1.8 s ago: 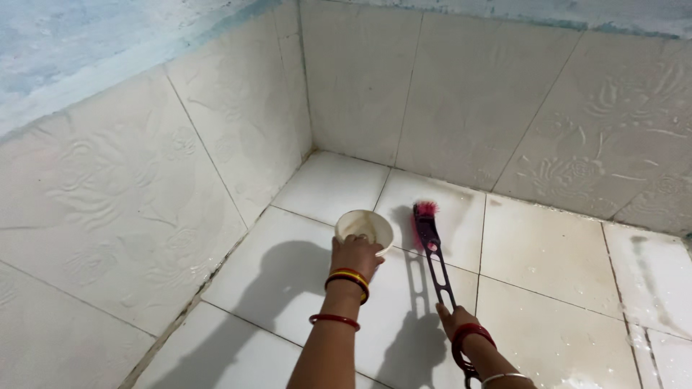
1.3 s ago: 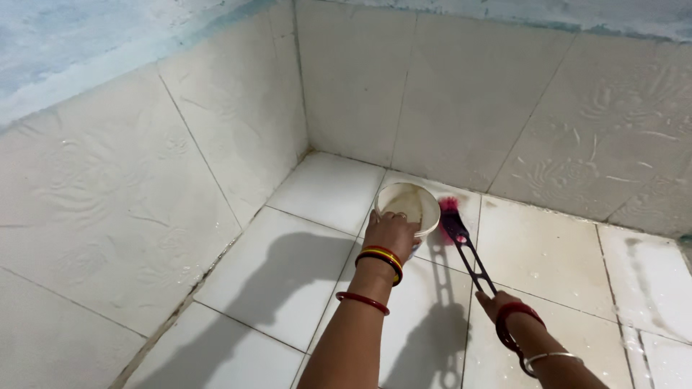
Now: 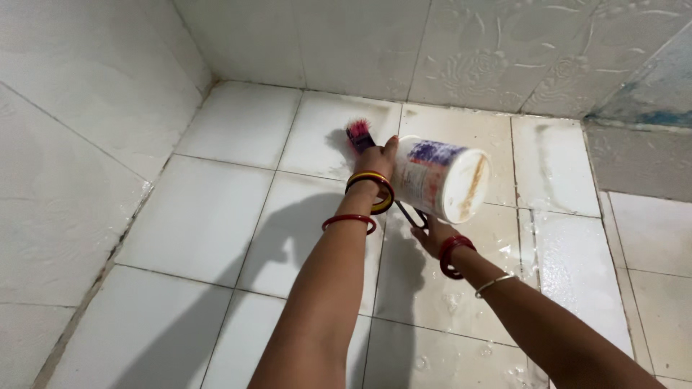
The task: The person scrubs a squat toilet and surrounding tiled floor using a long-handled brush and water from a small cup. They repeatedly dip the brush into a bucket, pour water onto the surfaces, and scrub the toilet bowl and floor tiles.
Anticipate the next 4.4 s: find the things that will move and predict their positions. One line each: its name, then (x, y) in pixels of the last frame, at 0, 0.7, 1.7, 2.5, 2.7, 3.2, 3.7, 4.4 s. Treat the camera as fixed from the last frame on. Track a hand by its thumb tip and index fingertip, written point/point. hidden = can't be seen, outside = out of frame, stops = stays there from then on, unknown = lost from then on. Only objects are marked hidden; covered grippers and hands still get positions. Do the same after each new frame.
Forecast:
white plastic cup with printed label: (438, 179) (364, 168) (362, 177) (345, 175) (344, 173) (332, 171) (275, 189) (271, 189)
long-handled purple brush with pink bristles: (405, 209) (435, 186) (486, 208) (400, 163) (445, 159) (386, 170) (429, 165) (393, 171)
left hand: (396, 138)/(389, 158) (379, 189)/(375, 195) (378, 197)/(375, 203) (362, 194)/(359, 193) (361, 192)/(359, 192) (351, 189)/(349, 191) (299, 201)/(297, 201) (296, 201)/(293, 201)
right hand: (416, 230)/(428, 216) (457, 221)/(473, 225) (483, 270)/(482, 250) (416, 189)/(429, 193) (446, 188)/(455, 187) (405, 199)/(418, 202) (429, 194)/(438, 206) (404, 201)/(417, 207)

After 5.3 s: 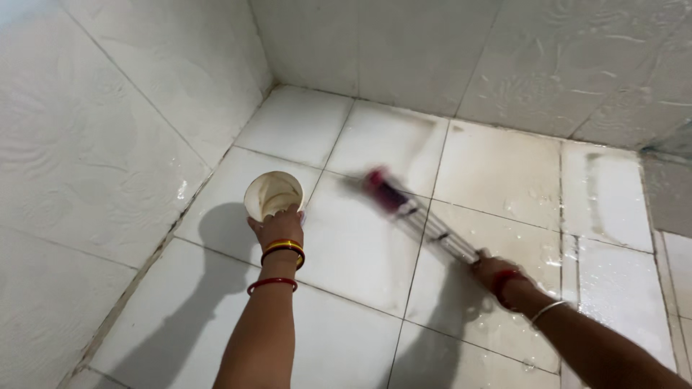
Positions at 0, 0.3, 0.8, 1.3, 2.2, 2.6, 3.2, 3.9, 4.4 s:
white plastic cup with printed label: (274, 198) (250, 219) (249, 224) (243, 224) (243, 229) (218, 253) (160, 253) (126, 244) (106, 253)
long-handled purple brush with pink bristles: (436, 231) (418, 205) (453, 199) (413, 222) (408, 224) (420, 225) (323, 255) (255, 255) (236, 242)
left hand: (299, 216)/(296, 215) (273, 230)/(272, 228) (272, 236)/(270, 229) (268, 234)/(265, 230) (270, 238)/(264, 232) (245, 261)/(242, 255) (183, 273)/(183, 276) (159, 261)/(159, 256) (135, 265)/(136, 266)
right hand: (468, 258)/(480, 258) (422, 235)/(433, 245) (442, 226)/(453, 243) (431, 248)/(446, 247) (412, 256)/(425, 262) (427, 256)/(443, 257) (351, 281)/(365, 272) (278, 285)/(300, 283) (252, 274)/(270, 274)

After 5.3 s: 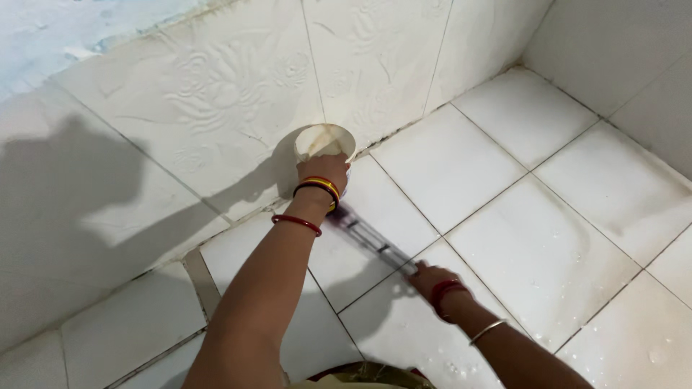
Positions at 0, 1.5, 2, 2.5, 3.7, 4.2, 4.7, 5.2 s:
white plastic cup with printed label: (325, 148) (422, 158) (409, 152) (409, 147) (416, 171) (413, 174) (420, 170) (426, 165)
long-handled purple brush with pink bristles: (382, 246) (563, 256) (558, 252) (470, 232) (492, 204) (439, 212) (497, 187) (491, 203)
left hand: (346, 164)/(343, 163) (439, 174)/(432, 175) (426, 175)/(420, 174) (426, 172)/(420, 170) (441, 186)/(434, 164) (437, 187)/(433, 161) (443, 186)/(443, 159) (450, 183)/(450, 156)
right hand: (407, 276)/(422, 271) (529, 292)/(538, 296) (541, 276)/(546, 293) (480, 270)/(489, 275) (480, 239)/(488, 246) (442, 241)/(455, 254) (493, 213)/(499, 230) (498, 241)/(498, 257)

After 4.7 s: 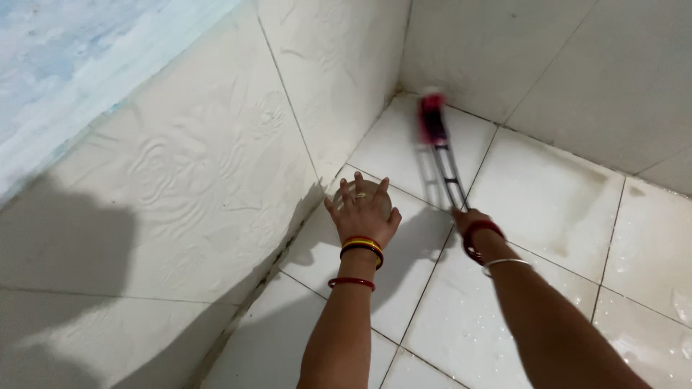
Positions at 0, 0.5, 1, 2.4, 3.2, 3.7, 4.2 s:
white plastic cup with printed label: (362, 199) (368, 192) (395, 181) (382, 215) (376, 227) stops
long-handled purple brush with pink bristles: (451, 178) (450, 195) (484, 212) (476, 246) (553, 215) (573, 221) (566, 226)
left hand: (393, 211)/(383, 179) (399, 205)/(390, 173) (425, 200)/(417, 163) (415, 236)/(406, 200) (412, 251)/(400, 206) stops
right hand: (455, 208)/(466, 221) (468, 235)/(472, 248) (494, 251)/(500, 265) (497, 287)/(509, 293) (561, 250)/(580, 266) (568, 256)/(586, 267) (562, 259)/(579, 265)

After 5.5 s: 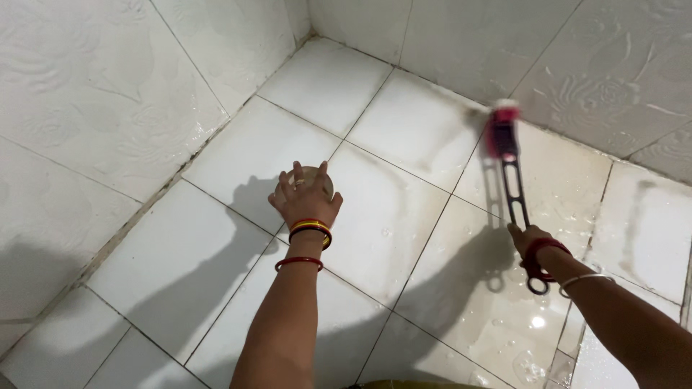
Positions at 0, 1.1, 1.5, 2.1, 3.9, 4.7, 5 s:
white plastic cup with printed label: (305, 185) (271, 193) (271, 193) (255, 195) (260, 182) (349, 166) (343, 170)
long-handled purple brush with pink bristles: (516, 194) (427, 184) (366, 201) (362, 188) (411, 176) (427, 198) (508, 186)
left hand: (338, 199)/(325, 166) (309, 199)/(290, 170) (307, 203)/(291, 171) (291, 203)/(274, 171) (296, 194)/(280, 159) (380, 181)/(370, 148) (373, 187)/(362, 151)
right hand: (505, 232)/(514, 236) (446, 210)/(459, 203) (395, 224)/(410, 216) (388, 213)/(403, 206) (415, 204)/(431, 210) (442, 233)/(456, 237) (495, 213)/(504, 236)

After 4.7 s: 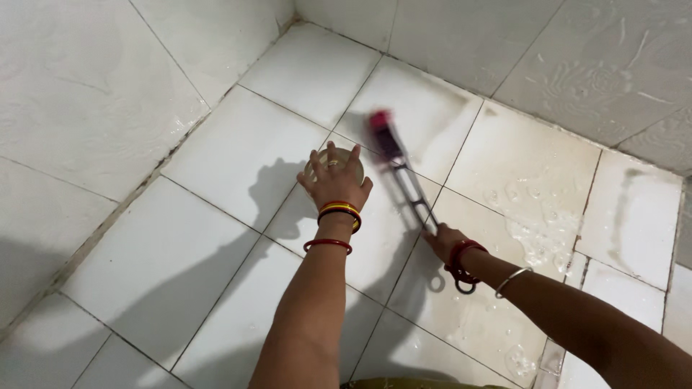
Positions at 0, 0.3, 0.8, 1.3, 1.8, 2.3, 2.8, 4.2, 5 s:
white plastic cup with printed label: (334, 168) (327, 172) (251, 208) (207, 218) (131, 268) (69, 287) (87, 307) (156, 184) (118, 186)
long-handled purple brush with pink bristles: (416, 198) (498, 185) (381, 208) (324, 202) (217, 258) (207, 252) (191, 177) (202, 220) (250, 185)
left hand: (366, 183)/(356, 148) (359, 189)/(348, 151) (285, 218)/(266, 184) (252, 231)/(218, 190) (143, 253)/(156, 233) (81, 278)/(104, 254) (77, 282)/(103, 262) (79, 190)/(96, 195) (147, 200)/(151, 179)
right hand: (432, 233)/(445, 237) (485, 213)/(494, 235) (399, 233)/(413, 231) (350, 222)/(368, 215) (248, 268)/(266, 252) (255, 277)/(248, 263) (227, 183)/(232, 169) (223, 233)/(247, 214) (259, 209)/(283, 216)

